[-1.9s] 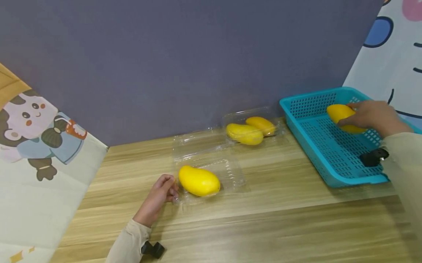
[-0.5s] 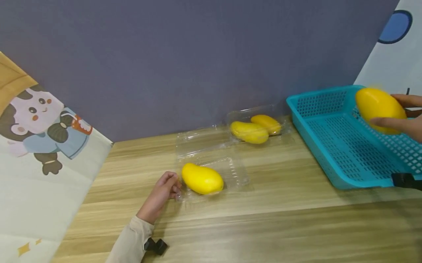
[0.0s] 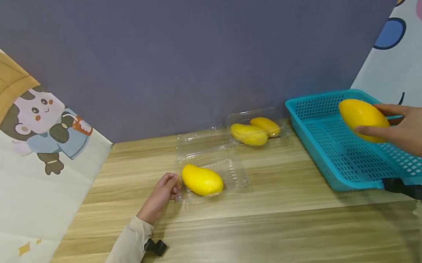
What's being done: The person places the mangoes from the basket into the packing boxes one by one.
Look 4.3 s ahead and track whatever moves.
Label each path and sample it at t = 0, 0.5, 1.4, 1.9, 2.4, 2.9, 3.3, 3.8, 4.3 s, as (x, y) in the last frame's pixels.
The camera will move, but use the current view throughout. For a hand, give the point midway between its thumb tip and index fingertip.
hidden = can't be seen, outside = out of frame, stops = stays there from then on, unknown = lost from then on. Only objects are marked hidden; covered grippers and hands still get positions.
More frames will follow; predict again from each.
orange-yellow mango: (364, 120) (343, 128) (329, 146) (321, 147) (315, 147) (307, 148) (290, 150) (274, 154) (259, 159)
right hand: (377, 114) (351, 126) (335, 145) (324, 146) (317, 145) (309, 147) (290, 150) (275, 155) (262, 159)

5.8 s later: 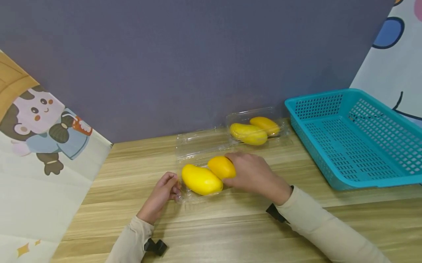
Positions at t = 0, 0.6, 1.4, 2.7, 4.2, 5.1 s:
orange-yellow mango: (224, 169) (221, 166) (224, 168) (223, 167) (223, 176) (224, 182)
clear plastic clamshell box: (210, 166) (210, 166) (210, 166) (210, 166) (208, 175) (209, 181)
large bright yellow mango: (202, 180) (202, 180) (202, 180) (202, 180) (201, 191) (202, 198)
left hand: (178, 180) (178, 180) (178, 180) (178, 179) (177, 186) (169, 172)
right hand: (227, 169) (223, 167) (221, 168) (238, 154) (240, 166) (236, 158)

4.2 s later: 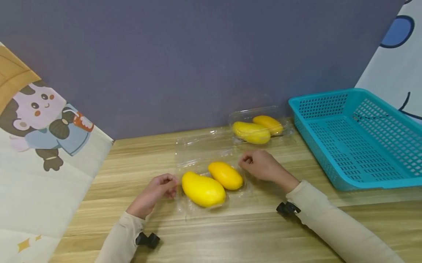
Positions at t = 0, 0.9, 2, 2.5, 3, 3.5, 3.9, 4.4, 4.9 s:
orange-yellow mango: (226, 175) (226, 181) (226, 181) (226, 181) (226, 181) (226, 181) (226, 181) (224, 172) (222, 167)
large bright yellow mango: (203, 190) (203, 196) (203, 196) (203, 196) (203, 196) (203, 196) (203, 196) (201, 184) (199, 179)
left hand: (179, 185) (170, 170) (172, 163) (169, 157) (164, 153) (162, 154) (164, 157) (167, 162) (168, 164)
right hand: (242, 165) (239, 157) (235, 149) (235, 145) (235, 138) (237, 133) (240, 138) (240, 144) (241, 150)

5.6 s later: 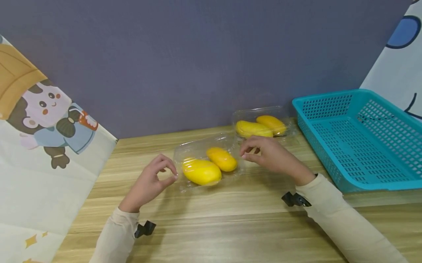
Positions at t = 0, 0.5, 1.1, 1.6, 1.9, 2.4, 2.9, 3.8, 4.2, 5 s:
left hand: (177, 178) (180, 187) (182, 189) (174, 173) (178, 184) (183, 191) stops
right hand: (244, 158) (247, 165) (247, 171) (246, 171) (246, 171) (247, 171) (249, 164) (244, 174) stops

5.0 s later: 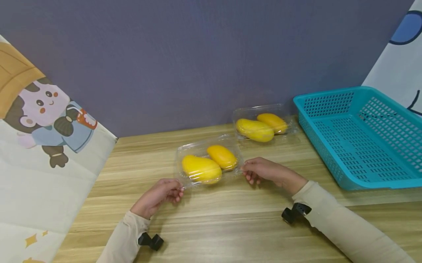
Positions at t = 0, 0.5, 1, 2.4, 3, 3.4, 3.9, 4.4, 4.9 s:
orange-yellow mango: (222, 157) (222, 157) (222, 157) (222, 157) (221, 155) (219, 150) (218, 145) (217, 140) (217, 134)
clear plastic clamshell box: (210, 161) (209, 161) (210, 160) (209, 160) (209, 158) (207, 152) (206, 146) (205, 140) (205, 135)
large bright yellow mango: (202, 169) (202, 169) (202, 169) (201, 168) (200, 166) (199, 160) (198, 155) (198, 148) (198, 142)
left hand: (183, 192) (183, 191) (183, 191) (197, 178) (195, 174) (193, 168) (192, 160) (192, 153) (191, 145)
right hand: (245, 174) (245, 174) (246, 173) (227, 169) (224, 167) (221, 162) (220, 156) (218, 149) (217, 142)

